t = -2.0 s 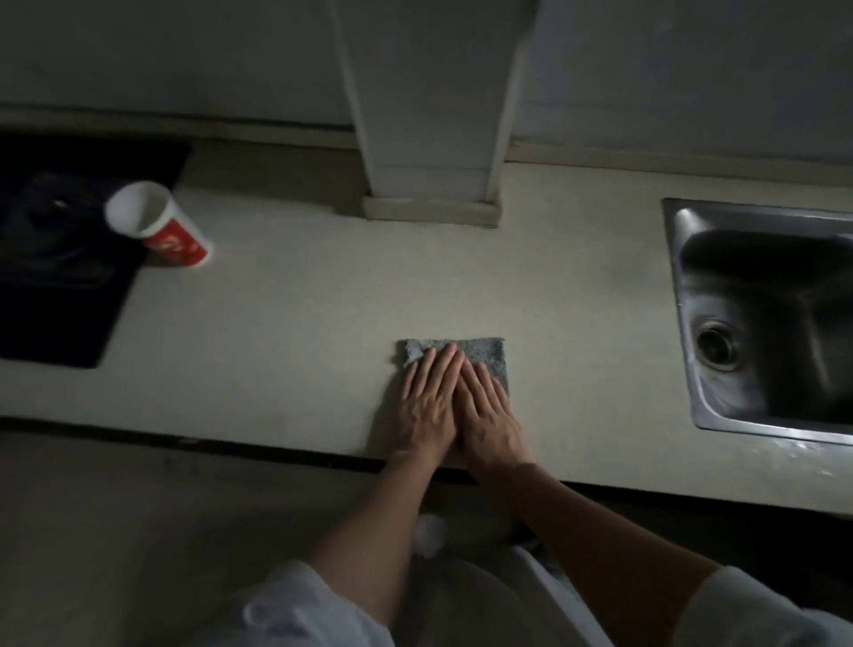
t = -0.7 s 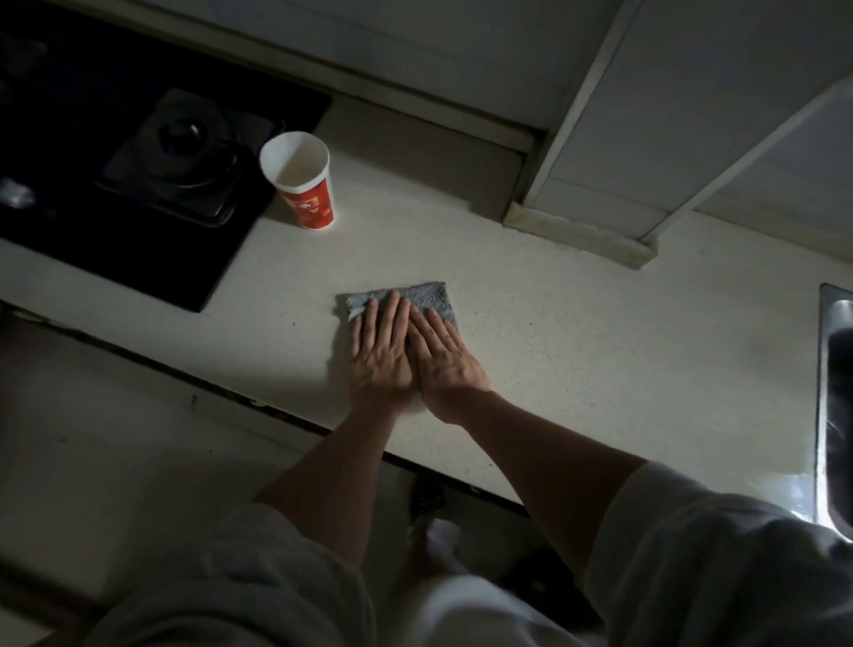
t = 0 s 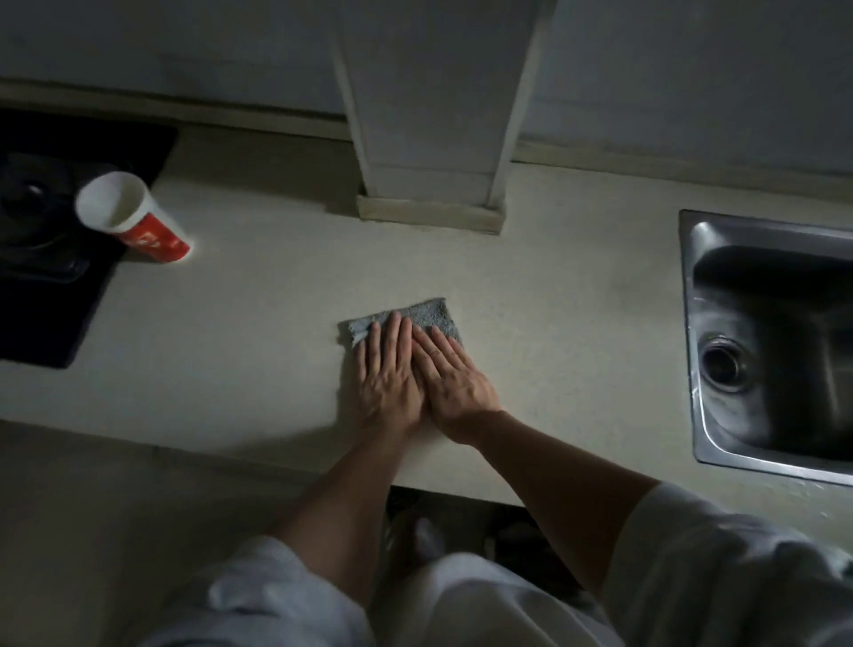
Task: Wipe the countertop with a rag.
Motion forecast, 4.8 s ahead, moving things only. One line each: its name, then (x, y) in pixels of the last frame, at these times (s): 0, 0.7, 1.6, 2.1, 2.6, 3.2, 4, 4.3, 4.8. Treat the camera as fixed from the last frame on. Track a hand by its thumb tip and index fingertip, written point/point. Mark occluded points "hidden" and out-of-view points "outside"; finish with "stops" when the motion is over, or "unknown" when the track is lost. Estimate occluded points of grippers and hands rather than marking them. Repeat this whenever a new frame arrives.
gray rag: (405, 331) (631, 335) (543, 368) (335, 349) (279, 310) (389, 301) (525, 330) (567, 338) (660, 343)
left hand: (411, 363)/(397, 323) (636, 362)/(624, 323) (538, 396)/(539, 357) (338, 377)/(336, 342) (294, 335)/(279, 301) (394, 328)/(385, 292) (520, 357)/(516, 319) (564, 369)/(557, 329) (656, 373)/(647, 334)
right hand: (421, 377)/(412, 337) (635, 388)/(637, 342) (528, 421)/(546, 374) (335, 398)/(334, 351) (299, 358)/(284, 311) (401, 336)/(394, 299) (539, 375)/(528, 332) (576, 386)/(578, 337) (667, 392)/(671, 343)

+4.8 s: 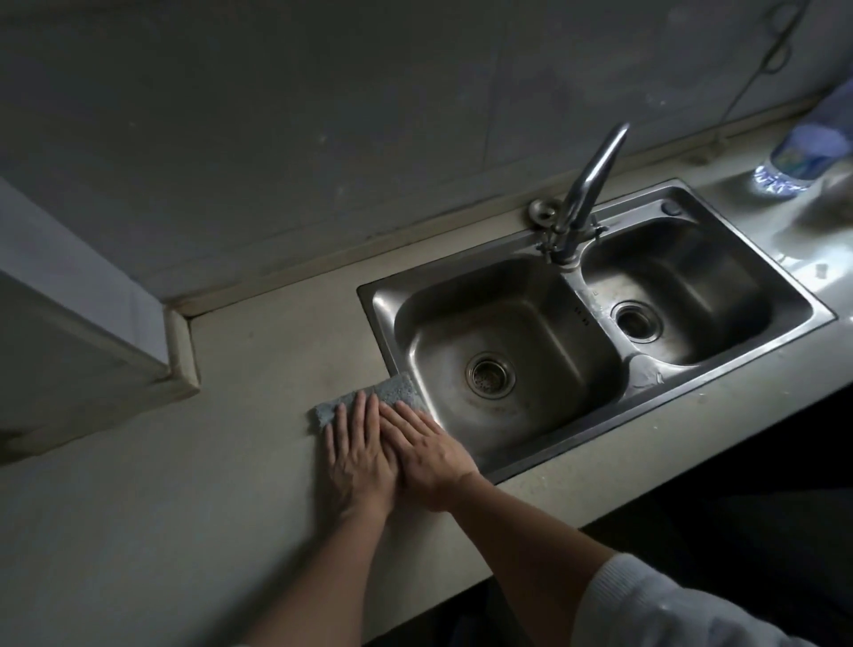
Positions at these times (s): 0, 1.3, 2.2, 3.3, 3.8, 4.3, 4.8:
gray rag: (372, 414) (25, 608) (93, 481) (366, 398) (299, 462) (188, 467) (290, 360)
left hand: (385, 441)/(370, 406) (58, 641)/(39, 598) (117, 503)/(102, 472) (382, 417)/(368, 383) (308, 494)/(300, 451) (209, 492)/(194, 457) (304, 379)/(293, 353)
right hand: (390, 458)/(375, 411) outside/(10, 616) (107, 516)/(93, 480) (382, 446)/(376, 398) (298, 527)/(299, 468) (206, 512)/(191, 469) (310, 397)/(298, 360)

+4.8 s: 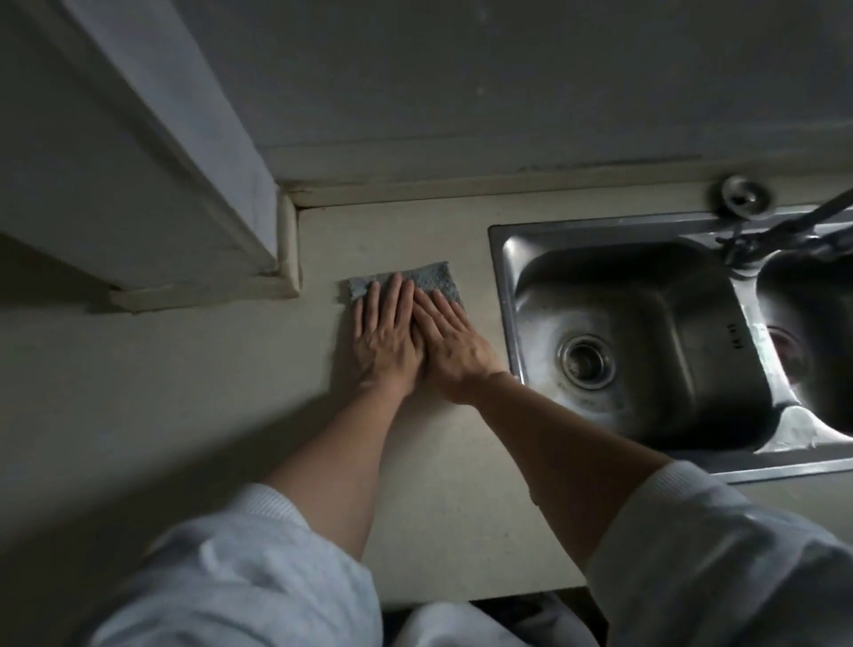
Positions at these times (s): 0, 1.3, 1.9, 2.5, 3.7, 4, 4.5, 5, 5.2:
gray rag: (404, 293) (267, 421) (75, 373) outside (481, 384) (419, 386) (352, 301) (468, 293) (478, 310)
left hand: (414, 321)/(404, 285) (283, 453)/(268, 406) (87, 401)/(93, 365) (17, 561)/outside (491, 417)/(479, 371) (425, 419)/(416, 376) (362, 327)/(354, 290) (475, 316)/(471, 278) (485, 342)/(484, 301)
right hand: (417, 342)/(412, 297) (265, 487)/(267, 428) (89, 433)/(67, 373) (19, 588)/outside (484, 450)/(489, 388) (425, 445)/(420, 393) (359, 347)/(357, 304) (464, 347)/(477, 298) (469, 368)/(487, 316)

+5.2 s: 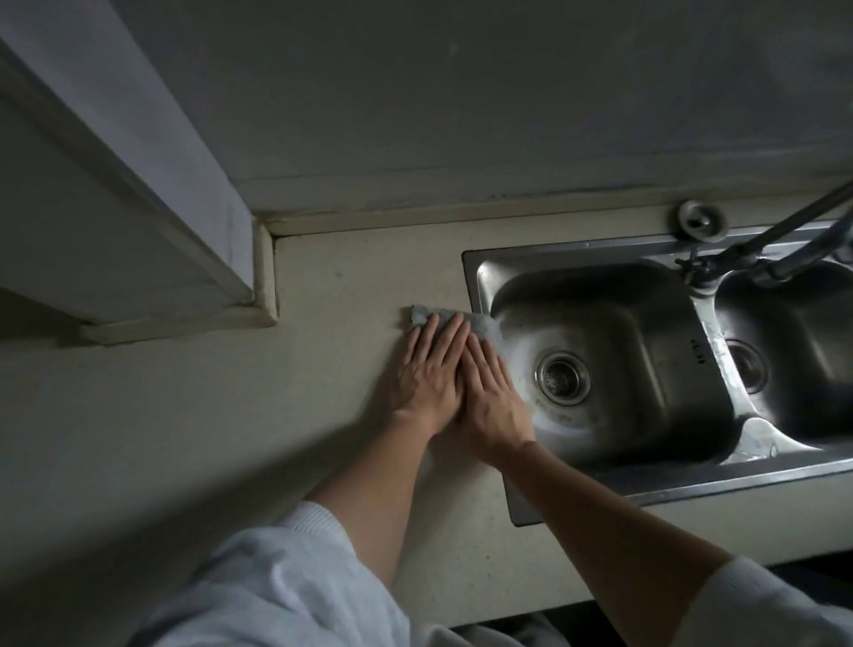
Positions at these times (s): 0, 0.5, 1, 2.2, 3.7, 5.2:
gray rag: (454, 335) (355, 293) (400, 248) (406, 297) (481, 440) (337, 259)
left hand: (462, 366)/(460, 325) (366, 320)/(346, 280) (409, 271)/(399, 243) (416, 320)/(405, 286) (504, 469)/(489, 419) (341, 305)/(331, 266)
right hand: (446, 393)/(463, 341) (367, 338)/(358, 295) (409, 295)/(406, 252) (413, 345)/(411, 299) (507, 504)/(498, 445) (355, 317)/(360, 288)

